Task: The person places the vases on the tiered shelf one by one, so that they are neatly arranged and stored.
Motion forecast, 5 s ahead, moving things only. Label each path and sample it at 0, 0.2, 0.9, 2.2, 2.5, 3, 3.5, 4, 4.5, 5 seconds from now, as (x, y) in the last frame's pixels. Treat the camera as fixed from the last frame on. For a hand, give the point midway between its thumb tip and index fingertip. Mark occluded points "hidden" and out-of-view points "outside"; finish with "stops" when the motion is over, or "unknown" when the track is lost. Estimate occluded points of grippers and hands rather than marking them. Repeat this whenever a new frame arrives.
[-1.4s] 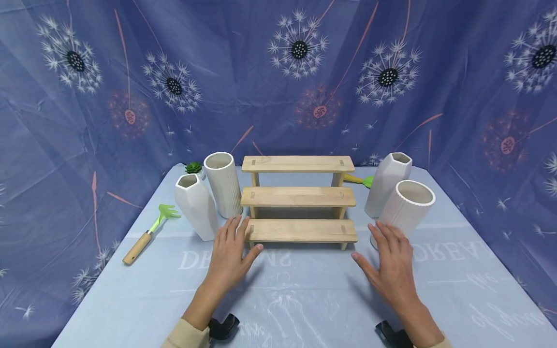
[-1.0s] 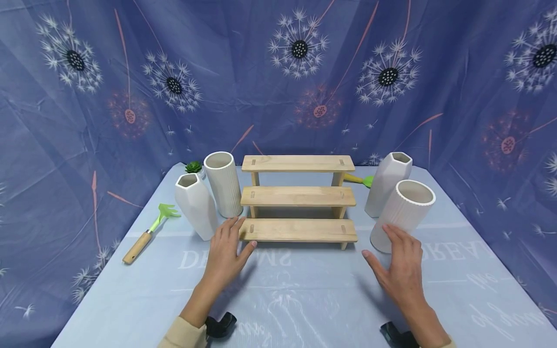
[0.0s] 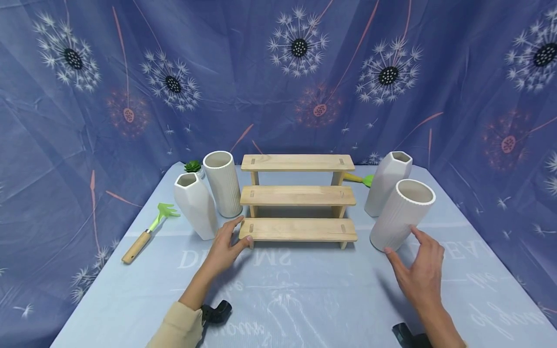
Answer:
white ribbed cylindrical vase: (403, 214) (403, 214) (403, 214) (403, 214) (403, 214) (403, 213) (406, 212) (405, 209) (396, 206) (381, 202)
right hand: (403, 239) (407, 240) (410, 230) (401, 226) (400, 227) (400, 227) (401, 226) (396, 223) (386, 219) (373, 215)

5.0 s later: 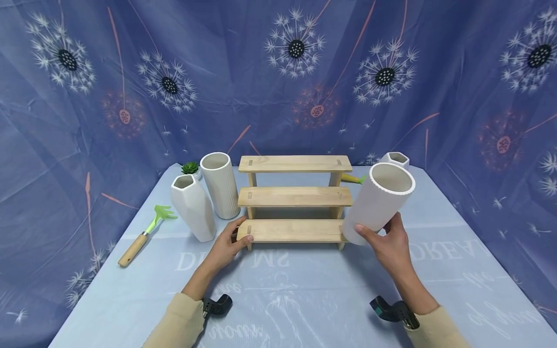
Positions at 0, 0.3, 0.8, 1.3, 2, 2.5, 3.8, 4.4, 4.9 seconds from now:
white ribbed cylindrical vase: (379, 203) (369, 203) (352, 202) (342, 202) (332, 202) stops
right hand: (371, 215) (361, 214) (347, 214) (338, 215) (330, 214) (328, 213) (339, 216) (349, 221) (351, 225)

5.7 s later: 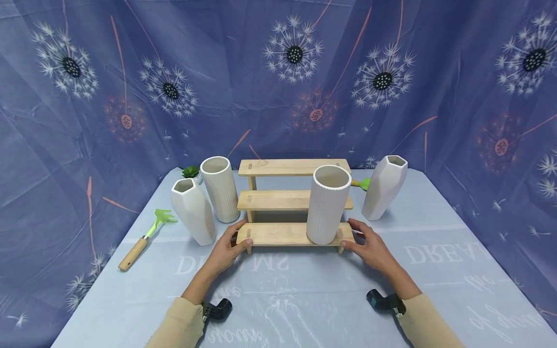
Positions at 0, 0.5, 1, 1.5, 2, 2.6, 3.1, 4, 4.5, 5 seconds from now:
left hand: (247, 232) (248, 233) (245, 233) (239, 238) (226, 241) (205, 243) (197, 242) (194, 225) (195, 221) (196, 221)

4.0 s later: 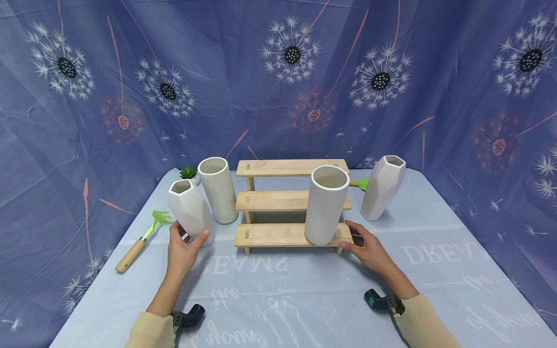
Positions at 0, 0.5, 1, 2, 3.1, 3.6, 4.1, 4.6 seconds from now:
white faceted vase: (191, 211) (191, 211) (191, 211) (192, 210) (235, 203) (252, 201) (262, 202) (267, 202)
left hand: (192, 227) (193, 222) (194, 222) (197, 223) (239, 214) (256, 213) (265, 212) (268, 212)

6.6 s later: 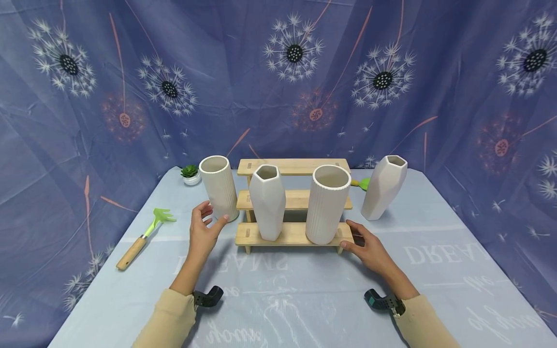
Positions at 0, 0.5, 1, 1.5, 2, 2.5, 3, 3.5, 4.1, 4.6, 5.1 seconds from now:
white ribbed cylindrical vase: (219, 188) (219, 188) (219, 187) (219, 187) (218, 187) (217, 186) (210, 176) (202, 158) (210, 136) (231, 127) (246, 125)
left hand: (215, 210) (214, 202) (218, 199) (220, 198) (222, 200) (220, 199) (214, 191) (208, 173) (217, 153) (236, 144) (251, 142)

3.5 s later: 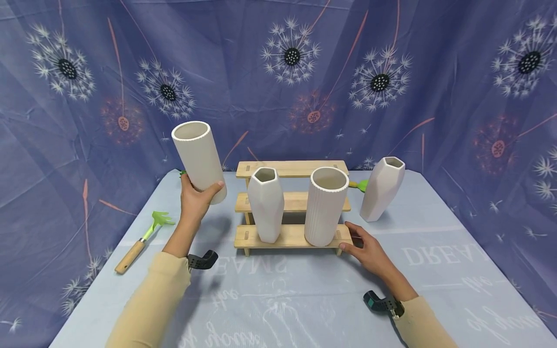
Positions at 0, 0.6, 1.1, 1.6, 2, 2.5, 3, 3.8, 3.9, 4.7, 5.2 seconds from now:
white ribbed cylindrical vase: (200, 160) (208, 139) (229, 130) (244, 128) (251, 130) (254, 131) (258, 130) stops
left hand: (206, 176) (216, 155) (235, 147) (249, 145) (255, 146) (259, 146) (260, 145) (260, 150) (261, 150) (257, 153) (241, 162)

